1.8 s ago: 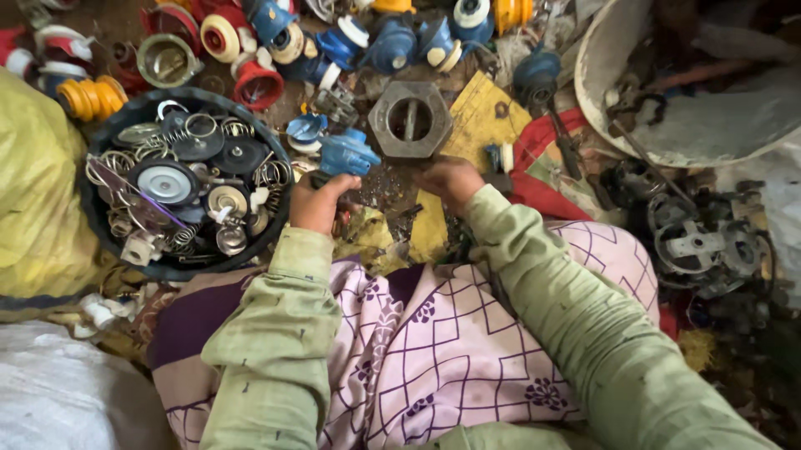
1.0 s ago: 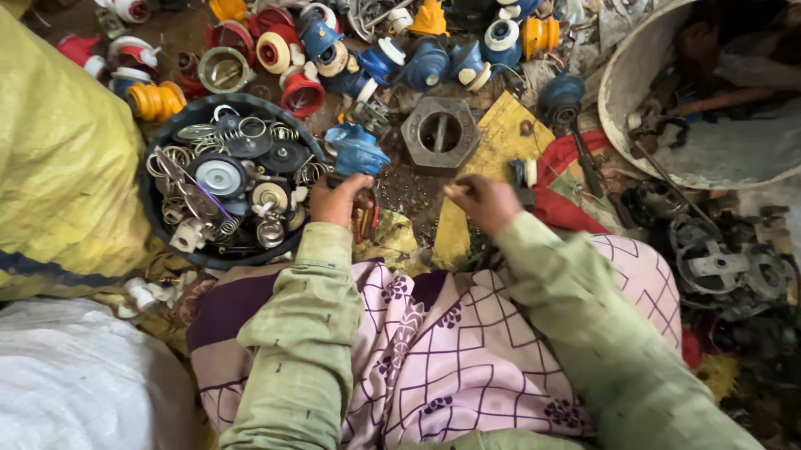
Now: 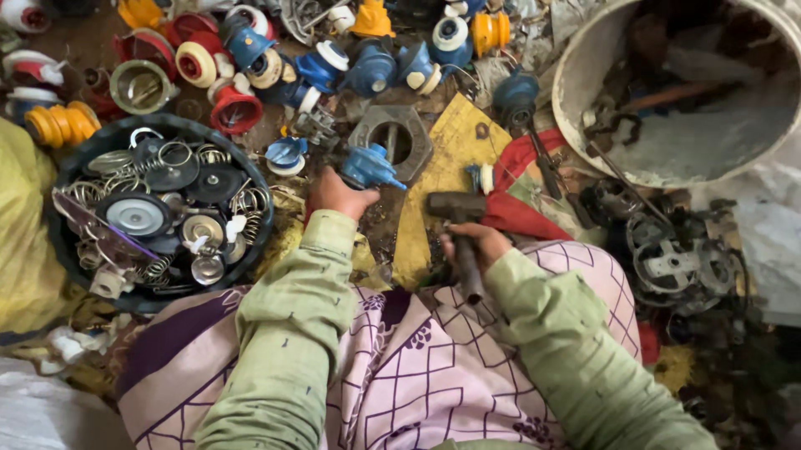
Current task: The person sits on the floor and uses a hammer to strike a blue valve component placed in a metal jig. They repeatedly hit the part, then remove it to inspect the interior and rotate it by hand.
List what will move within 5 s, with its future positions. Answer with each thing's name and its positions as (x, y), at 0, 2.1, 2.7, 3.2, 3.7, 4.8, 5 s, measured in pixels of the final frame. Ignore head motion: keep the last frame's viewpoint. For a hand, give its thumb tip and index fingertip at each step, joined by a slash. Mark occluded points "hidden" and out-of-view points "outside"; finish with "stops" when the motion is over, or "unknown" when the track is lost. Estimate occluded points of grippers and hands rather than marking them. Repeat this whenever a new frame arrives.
hammer with dark metal head: (461, 228) (660, 114) (475, 135) (628, 109) (460, 148) (675, 163) (394, 167)
left hand: (376, 195)/(338, 176) (384, 182)/(348, 160) (399, 179)/(361, 155) (383, 187)/(349, 162) (381, 178)/(346, 148) (384, 188)/(350, 163) (380, 189)/(353, 171)
right hand: (456, 226)/(446, 229) (608, 197)/(557, 207) (455, 195)/(469, 202) (525, 176)/(516, 169) (457, 184)/(454, 213) (549, 201)/(514, 188) (411, 204)/(430, 214)

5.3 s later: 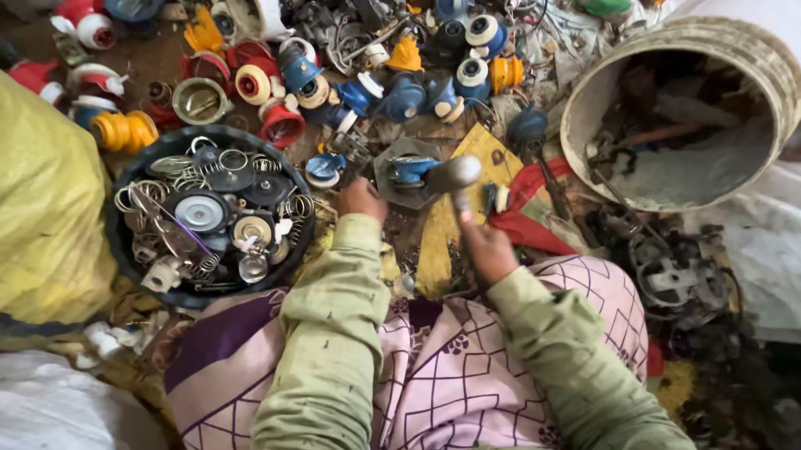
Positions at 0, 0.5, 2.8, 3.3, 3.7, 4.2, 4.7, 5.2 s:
hammer with dark metal head: (457, 188) (445, 212) (418, 220) (433, 213) (443, 209) (443, 206) stops
round blue valve cover: hidden hidden (414, 93) (348, 197) (369, 201) (382, 216) (378, 225) (387, 230)
left hand: (380, 197)/(375, 196) (353, 191)/(342, 171) (401, 97)/(407, 73) (328, 197)/(334, 175) (346, 210)/(351, 180) (356, 225)/(362, 194) (352, 232)/(361, 203) (360, 232)/(372, 206)
right hand: (464, 217)/(463, 245) (433, 237)/(454, 240) (435, 182)/(429, 186) (460, 181)/(458, 189) (460, 188)/(461, 194) (454, 191)/(455, 198) (445, 196)/(445, 200) (444, 200)/(445, 204)

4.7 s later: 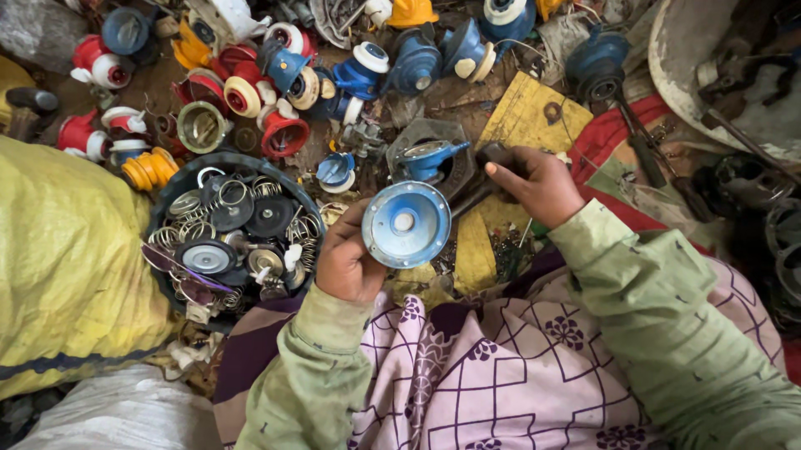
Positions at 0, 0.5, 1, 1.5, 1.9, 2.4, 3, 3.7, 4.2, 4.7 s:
hammer with dark metal head: (488, 177) (484, 177) (484, 178) (483, 179) (482, 181) (480, 184) (480, 168) (482, 184) (487, 201) (471, 197)
round blue valve cover: (405, 224) (413, 231) (413, 233) (415, 233) (413, 225) (388, 202) (228, 246) hidden hidden hidden
left hand: (376, 235)/(382, 201) (381, 238)/(393, 205) (381, 238)/(394, 206) (382, 235)/(394, 207) (382, 232)/(391, 203) (399, 219)/(377, 191) (255, 266)/(216, 301) unknown
right hand: (491, 169)/(495, 170) (491, 172)/(495, 174) (489, 175)/(494, 179) (487, 176)/(495, 179) (487, 178)/(492, 180) (487, 177)/(497, 181) (497, 149)/(513, 148) (491, 173)/(514, 165) (484, 168)/(489, 172) (468, 161)/(466, 164)

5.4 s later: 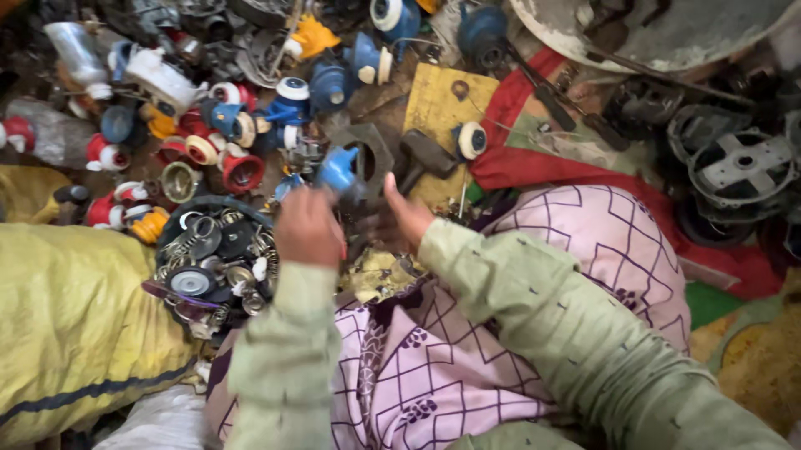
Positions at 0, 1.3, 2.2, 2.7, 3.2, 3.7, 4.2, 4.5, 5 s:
blue valve body with nozzle: (338, 172) (389, 246) (386, 231) (404, 228) (389, 235) (394, 247) (390, 247) (401, 243) (403, 232)
black rubber diaphragm disc with brass plate: hidden (389, 251) (383, 233) (402, 233) (389, 239) (392, 253) (391, 255) (401, 253) (401, 237)
left hand: (329, 204)/(329, 202) (385, 279)/(377, 266) (375, 262)/(367, 255) (392, 266)/(385, 262) (361, 253)/(351, 240) (357, 248)/(349, 233) (348, 247)/(344, 245) (358, 257)/(356, 252) (401, 269)/(372, 254)
right hand: (392, 177)/(368, 207) (411, 197)/(383, 232) (414, 201)/(400, 235) (421, 208)/(419, 198) (409, 192)/(385, 221) (405, 210)/(403, 224) (399, 215)/(397, 220) (412, 209)/(405, 220) (431, 221)/(413, 195)

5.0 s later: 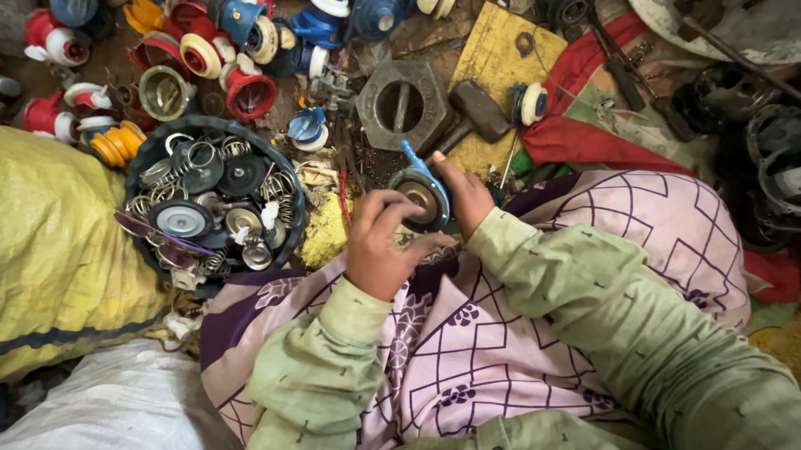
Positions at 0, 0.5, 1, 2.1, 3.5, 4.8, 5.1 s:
blue valve body with nozzle: (422, 195) (420, 201) (418, 193) (447, 161) (448, 160) (447, 156) (445, 154)
black rubber diaphragm disc with brass plate: (417, 201) (416, 207) (409, 197) (386, 207) (158, 191) (178, 204) hidden
left hand: (445, 235)/(415, 213) (434, 230)/(424, 219) (417, 223)/(408, 217) (349, 207)/(350, 203) (149, 204)/(126, 196) (190, 201)/(154, 181) (327, 177)/(317, 171)
right hand: (451, 188)/(439, 157) (447, 193)/(435, 160) (446, 168)/(436, 173) (474, 140)/(440, 151) (470, 141)/(433, 157) (476, 137)/(440, 152) (477, 134)/(442, 145)

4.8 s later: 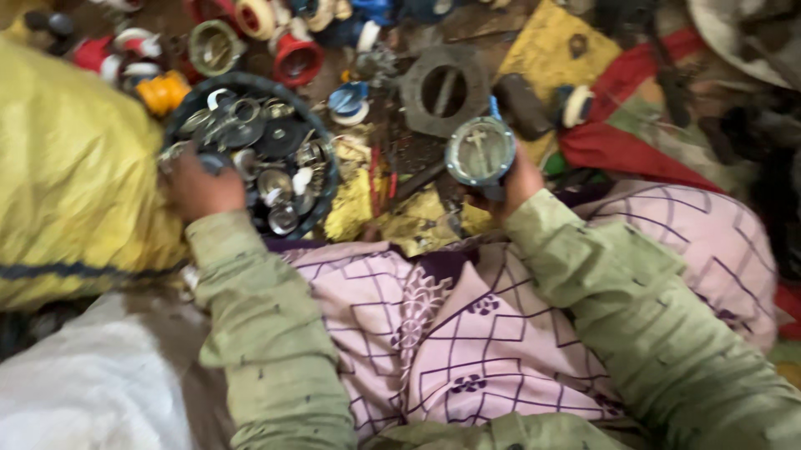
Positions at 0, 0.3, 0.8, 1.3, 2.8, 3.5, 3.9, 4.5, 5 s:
hammer with dark metal head: (517, 112) (517, 112) (517, 112) (517, 112) (517, 112) (517, 112) (517, 112) (523, 122) (572, 66)
red-handled pliers: (382, 162) (382, 162) (384, 159) (381, 137) (462, 174) (404, 135) (424, 139) (434, 125) (426, 131)
blue valve body with nozzle: (481, 151) (479, 148) (477, 149) (477, 147) (491, 114) (417, 77) (438, 83) (438, 65) (444, 63)
left hand: (222, 162)/(191, 136) (360, 155)/(350, 148) (388, 158)/(375, 157) (370, 136)/(368, 138) (464, 218)/(439, 198) (423, 174)/(409, 174) (432, 178)/(412, 172) (429, 164)/(416, 148) (419, 163)/(408, 143)
right hand: (513, 136)/(474, 147) (516, 132)/(478, 140) (513, 135)/(473, 141) (512, 130)/(474, 136) (548, 96)/(527, 97) (506, 118)/(471, 152) (503, 111)/(465, 141) (496, 126)/(496, 131) (549, 145)/(574, 97)

